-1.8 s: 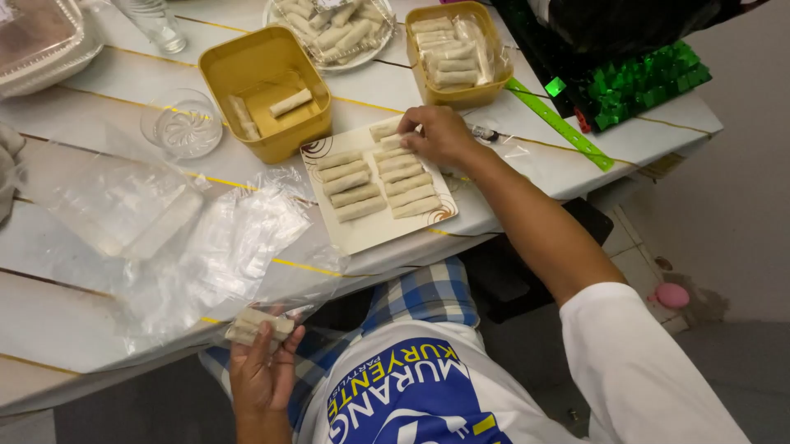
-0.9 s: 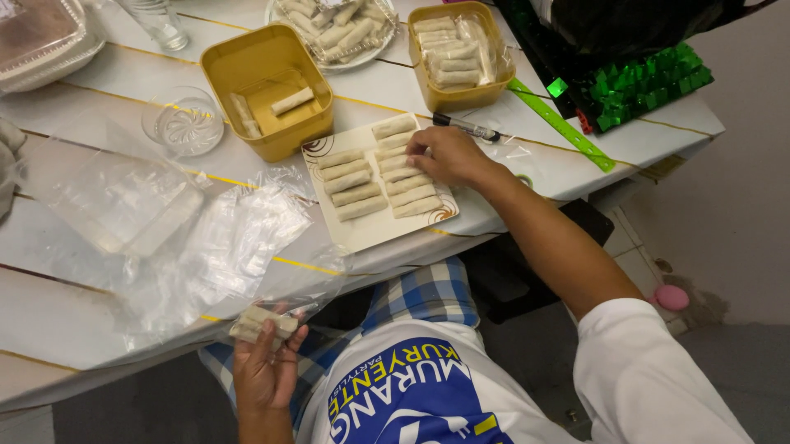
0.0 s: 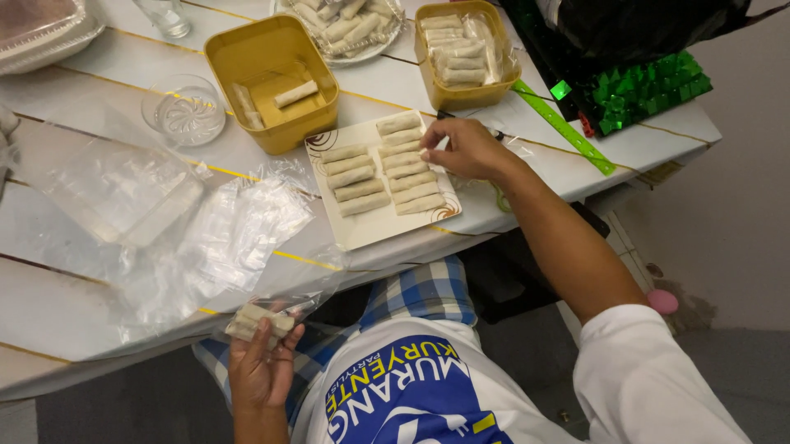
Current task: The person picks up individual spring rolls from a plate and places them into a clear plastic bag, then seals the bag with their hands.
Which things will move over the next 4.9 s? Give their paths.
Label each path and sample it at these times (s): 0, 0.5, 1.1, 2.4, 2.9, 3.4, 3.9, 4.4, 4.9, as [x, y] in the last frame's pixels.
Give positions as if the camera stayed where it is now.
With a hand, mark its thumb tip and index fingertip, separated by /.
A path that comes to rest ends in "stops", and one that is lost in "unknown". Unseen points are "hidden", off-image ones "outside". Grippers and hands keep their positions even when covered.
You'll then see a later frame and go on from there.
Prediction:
right hand: [423, 156]/[423, 151] [439, 158]/[429, 149] [436, 179]/[430, 163] [421, 150]/[413, 150] [427, 145]/[416, 139] [426, 142]/[416, 134] [429, 130]/[417, 128] [424, 126]/[413, 128] [433, 111]/[419, 105]

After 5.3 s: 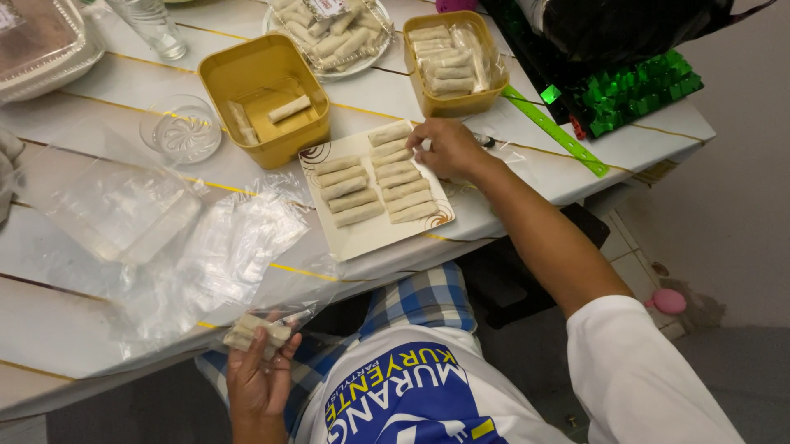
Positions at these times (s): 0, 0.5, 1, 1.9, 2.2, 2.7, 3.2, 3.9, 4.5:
clear plastic bag of spring rolls: [272, 326] [272, 326] [273, 327] [275, 324] [279, 326] [281, 325] [289, 330] [287, 340] [303, 346]
pale spring roll: [393, 157] [393, 157] [393, 157] [395, 159] [405, 160] [367, 239] [345, 288] [306, 315] [324, 339]
left hand: [263, 331]/[256, 310] [263, 330]/[255, 310] [263, 331]/[255, 310] [239, 337]/[252, 310] [241, 338]/[256, 314] [246, 339]/[260, 317] [255, 341]/[261, 323] [262, 342]/[276, 315] [273, 346]/[289, 319]
right hand: [416, 155]/[409, 148] [409, 152]/[403, 152] [410, 151]/[405, 152] [410, 162]/[411, 150] [414, 172]/[420, 167] [385, 245]/[385, 229] [365, 291]/[358, 277] [325, 313]/[329, 305] [332, 320]/[322, 324]

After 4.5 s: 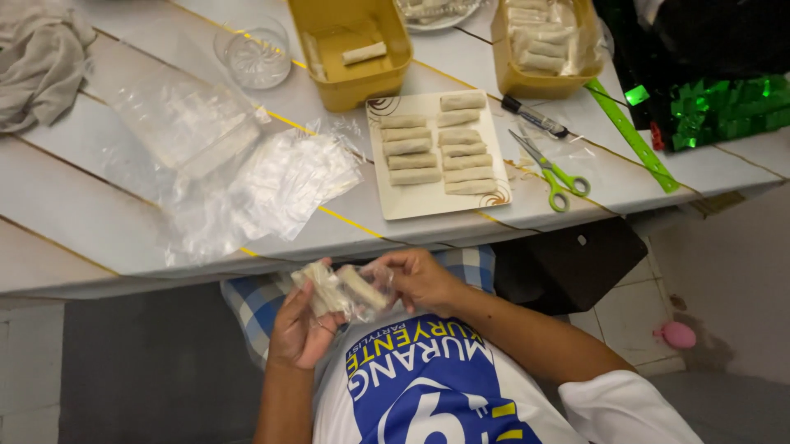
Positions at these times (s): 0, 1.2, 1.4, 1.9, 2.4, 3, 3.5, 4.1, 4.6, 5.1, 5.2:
clear plastic bag of spring rolls: [339, 290] [345, 280] [346, 278] [346, 280] [346, 274] [340, 279] [342, 280] [348, 284] [348, 284] [349, 276] [349, 274]
pale spring roll: [363, 287] [371, 278] [370, 273] [366, 270] [367, 259] [360, 262] [355, 265] [360, 269] [362, 268] [368, 256] [369, 254]
left hand: [312, 283]/[329, 262] [311, 276]/[330, 260] [315, 278]/[331, 260] [321, 283]/[337, 268] [314, 285]/[336, 266] [273, 288]/[331, 259] [274, 292]/[335, 261] [274, 303]/[340, 263] [275, 303]/[339, 265] [276, 289]/[339, 254] [278, 287]/[343, 249]
right hand: [374, 271]/[361, 274] [387, 277]/[370, 262] [387, 282]/[375, 255] [385, 274]/[371, 241] [387, 274]/[380, 230] [379, 272]/[364, 235] [371, 270]/[355, 243] [384, 278]/[358, 248] [386, 272]/[363, 245] [399, 261]/[377, 235] [401, 259]/[379, 234]

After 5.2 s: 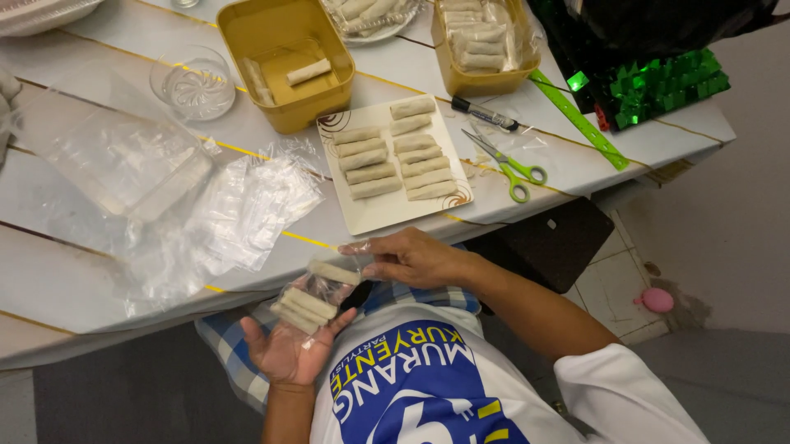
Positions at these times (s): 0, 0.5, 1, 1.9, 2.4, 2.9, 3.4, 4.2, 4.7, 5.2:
clear plastic bag of spring rolls: [316, 296] [314, 287] [312, 288] [290, 313] [294, 316] [291, 315] [290, 313] [291, 317] [296, 312] [302, 312]
pale spring roll: [334, 273] [336, 259] [334, 262] [316, 286] [317, 294] [317, 292] [315, 293] [316, 305] stops
left hand: [243, 321]/[308, 271] [241, 315]/[298, 269] [238, 316]/[298, 269] [245, 320]/[302, 290] [269, 316]/[301, 294] [249, 323]/[280, 291] [249, 321]/[282, 288] [256, 319]/[287, 286] [262, 318]/[290, 289] [267, 313]/[292, 292]
right hand: [366, 273]/[342, 251] [364, 260]/[342, 239] [358, 280]/[344, 246] [306, 274]/[320, 286] [305, 293]/[319, 300] [325, 275]/[341, 285] [331, 286]/[350, 297] [331, 297]/[307, 308] [348, 277]/[304, 287] [336, 280]/[347, 291]

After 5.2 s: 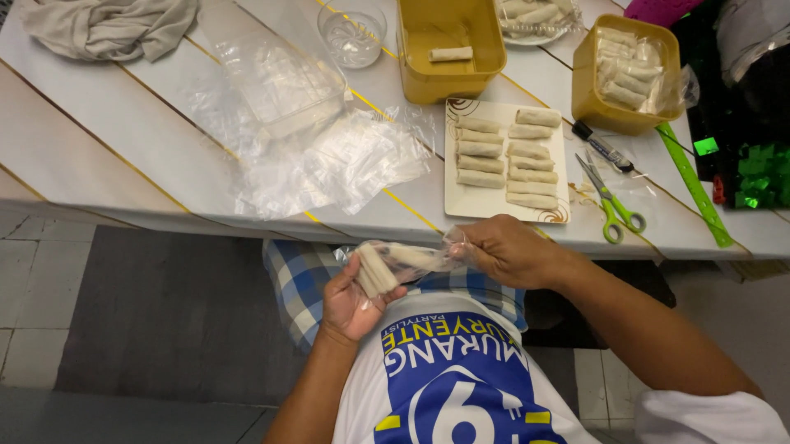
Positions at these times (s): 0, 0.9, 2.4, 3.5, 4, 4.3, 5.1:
clear plastic bag of spring rolls: [395, 264] [400, 267] [401, 264] [406, 268] [400, 268] [403, 271] [413, 253]
left hand: [355, 256]/[383, 245] [359, 255]/[386, 254] [361, 256]/[381, 245] [367, 261]/[380, 245] [371, 262]/[385, 245] [378, 268]/[394, 247] [376, 249]/[397, 231]
right hand: [451, 245]/[450, 259] [457, 256]/[466, 279] [438, 286]/[444, 277] [447, 276]/[470, 290] [445, 285]/[457, 297] [436, 305]/[437, 301] [492, 252]/[474, 247]

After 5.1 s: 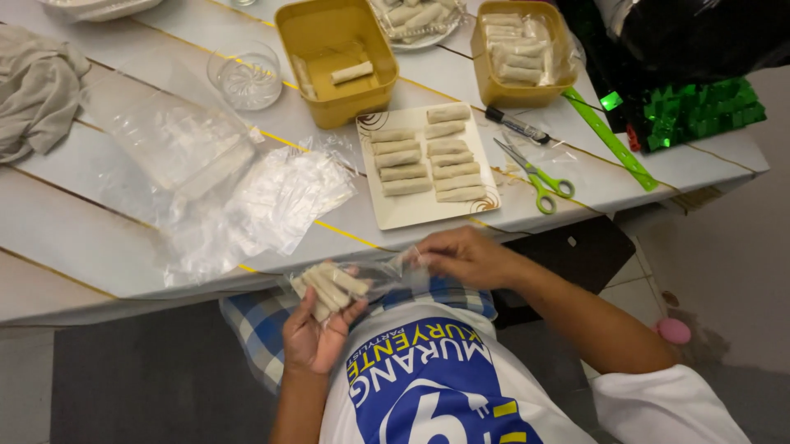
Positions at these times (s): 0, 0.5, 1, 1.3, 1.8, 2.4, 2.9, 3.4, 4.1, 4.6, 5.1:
clear plastic bag of spring rolls: [348, 282] [341, 279] [339, 282] [339, 282] [340, 282] [340, 281] [341, 266] [340, 262] [338, 281] [335, 293] [332, 289]
pale spring roll: [347, 281] [338, 273] [333, 277] [334, 278] [336, 278] [336, 275] [337, 263] [334, 258] [333, 276] [330, 290] [326, 287]
left hand: [312, 288]/[332, 263] [307, 283]/[321, 261] [304, 290]/[314, 268] [306, 289]/[318, 266] [306, 289]/[321, 265] [304, 285]/[321, 262] [303, 268]/[321, 247] [298, 262]/[321, 243] [296, 285]/[315, 261] [293, 299]/[309, 273] [293, 303]/[314, 274]
right hand: [421, 263]/[404, 261] [481, 177]/[481, 160] [477, 151]/[478, 147] [483, 177]/[485, 171] [478, 179]/[484, 174] [493, 149]/[493, 140] [478, 124]/[473, 115] [482, 127]/[483, 119] [484, 179]/[485, 169] [483, 173]/[489, 163] [469, 174]/[480, 174]

